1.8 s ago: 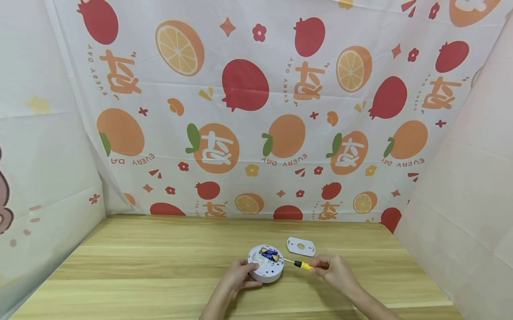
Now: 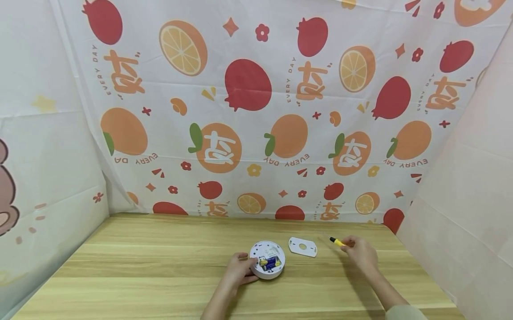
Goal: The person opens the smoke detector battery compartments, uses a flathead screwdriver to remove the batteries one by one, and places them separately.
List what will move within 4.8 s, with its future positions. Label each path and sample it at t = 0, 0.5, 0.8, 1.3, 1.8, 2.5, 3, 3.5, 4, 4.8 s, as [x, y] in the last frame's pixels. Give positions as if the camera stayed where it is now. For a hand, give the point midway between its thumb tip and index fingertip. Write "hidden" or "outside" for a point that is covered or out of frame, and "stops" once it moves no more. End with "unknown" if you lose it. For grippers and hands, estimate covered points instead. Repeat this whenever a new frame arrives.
yellow-handled screwdriver: [337, 242] [339, 247] [337, 248] [337, 249] stops
right hand: [330, 247] [331, 252] [329, 254] [329, 256] [327, 250] [290, 244] [266, 254] [259, 268] [257, 270] [255, 265]

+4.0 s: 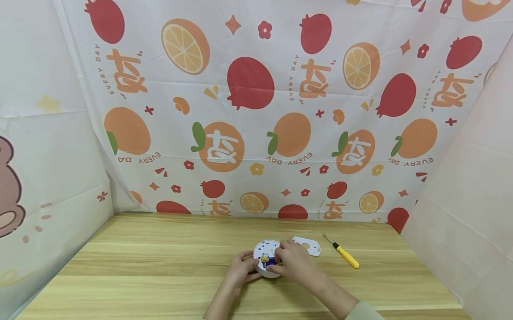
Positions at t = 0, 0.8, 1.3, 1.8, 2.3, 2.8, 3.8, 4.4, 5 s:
right hand: [260, 269] [258, 264] [257, 267] [260, 267] [258, 267] [259, 267] [269, 266] [267, 267] [269, 263]

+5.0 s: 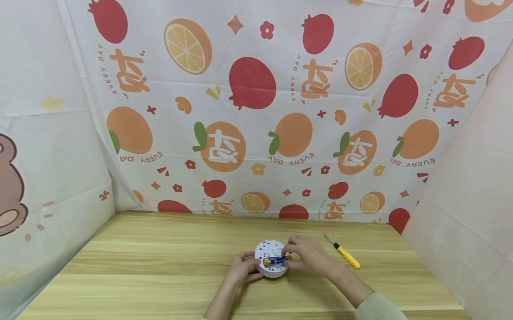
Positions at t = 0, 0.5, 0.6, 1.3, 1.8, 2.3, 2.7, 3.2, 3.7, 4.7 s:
blue and gold battery: [281, 259] [290, 254] [292, 254] [307, 251] [319, 250] [328, 251] stops
right hand: [271, 262] [277, 258] [279, 257] [294, 254] [307, 253] [316, 255] [320, 257] [320, 257] [321, 256] [317, 253]

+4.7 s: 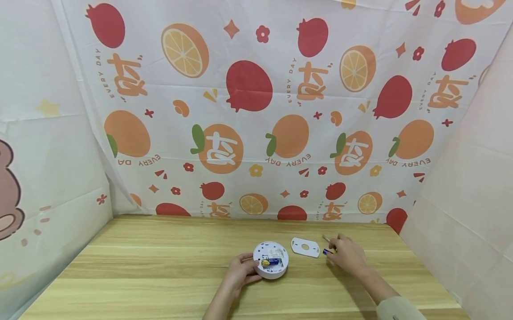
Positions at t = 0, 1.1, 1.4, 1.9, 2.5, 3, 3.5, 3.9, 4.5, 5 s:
blue and gold battery: [270, 262] [270, 262] [270, 262] [271, 262] [270, 262] [271, 260] [275, 255] [284, 253] [294, 253] [303, 255]
right hand: [316, 254] [278, 253] [269, 257] [261, 262] [258, 264] [258, 263] [263, 259] [271, 256] [282, 256] [294, 257]

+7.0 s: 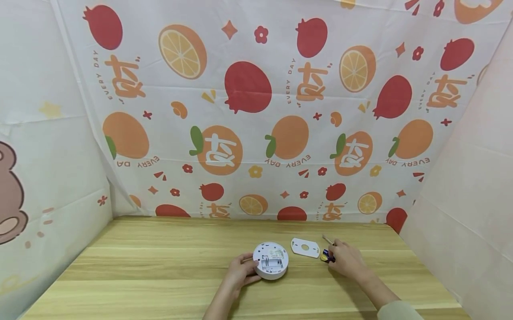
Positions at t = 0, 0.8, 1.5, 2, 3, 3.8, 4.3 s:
right hand: [319, 263] [318, 263] [308, 249] [292, 248] [292, 252] [291, 251] [288, 246]

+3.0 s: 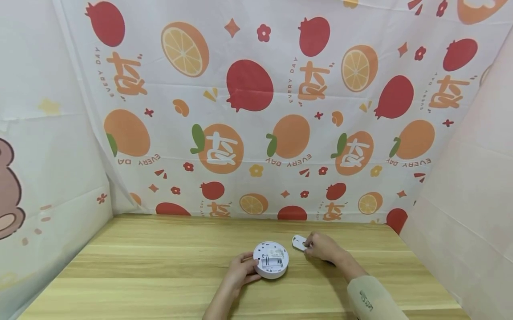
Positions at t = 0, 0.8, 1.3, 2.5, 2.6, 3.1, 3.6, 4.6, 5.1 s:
white cover plate: [302, 244] [301, 243] [300, 241] [273, 253] stops
right hand: [292, 252] [291, 250] [289, 246] [262, 257] [260, 259] [258, 261] [260, 253] [271, 258] [271, 257]

